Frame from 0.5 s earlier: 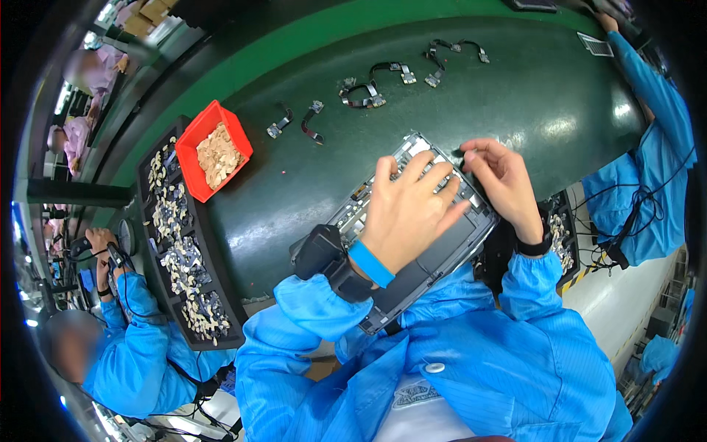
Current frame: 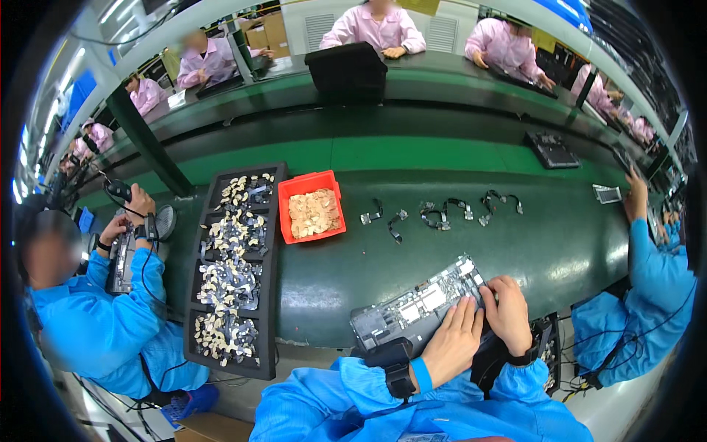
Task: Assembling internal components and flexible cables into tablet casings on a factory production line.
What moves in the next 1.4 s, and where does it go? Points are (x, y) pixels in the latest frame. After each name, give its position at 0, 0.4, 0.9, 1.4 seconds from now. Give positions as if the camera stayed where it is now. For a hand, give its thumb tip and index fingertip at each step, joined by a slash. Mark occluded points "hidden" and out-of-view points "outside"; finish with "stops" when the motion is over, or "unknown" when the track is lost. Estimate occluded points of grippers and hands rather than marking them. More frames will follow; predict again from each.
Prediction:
open black tablet casing: (420, 318) (436, 324) (484, 177) (387, 132)
left hand: (468, 353)/(477, 308) (469, 357)/(484, 329) (439, 412)/(430, 405) (511, 381)/(499, 372)
right hand: (488, 289)/(489, 288) (497, 302)/(494, 299) (540, 164)/(530, 164) (438, 117)/(440, 117)

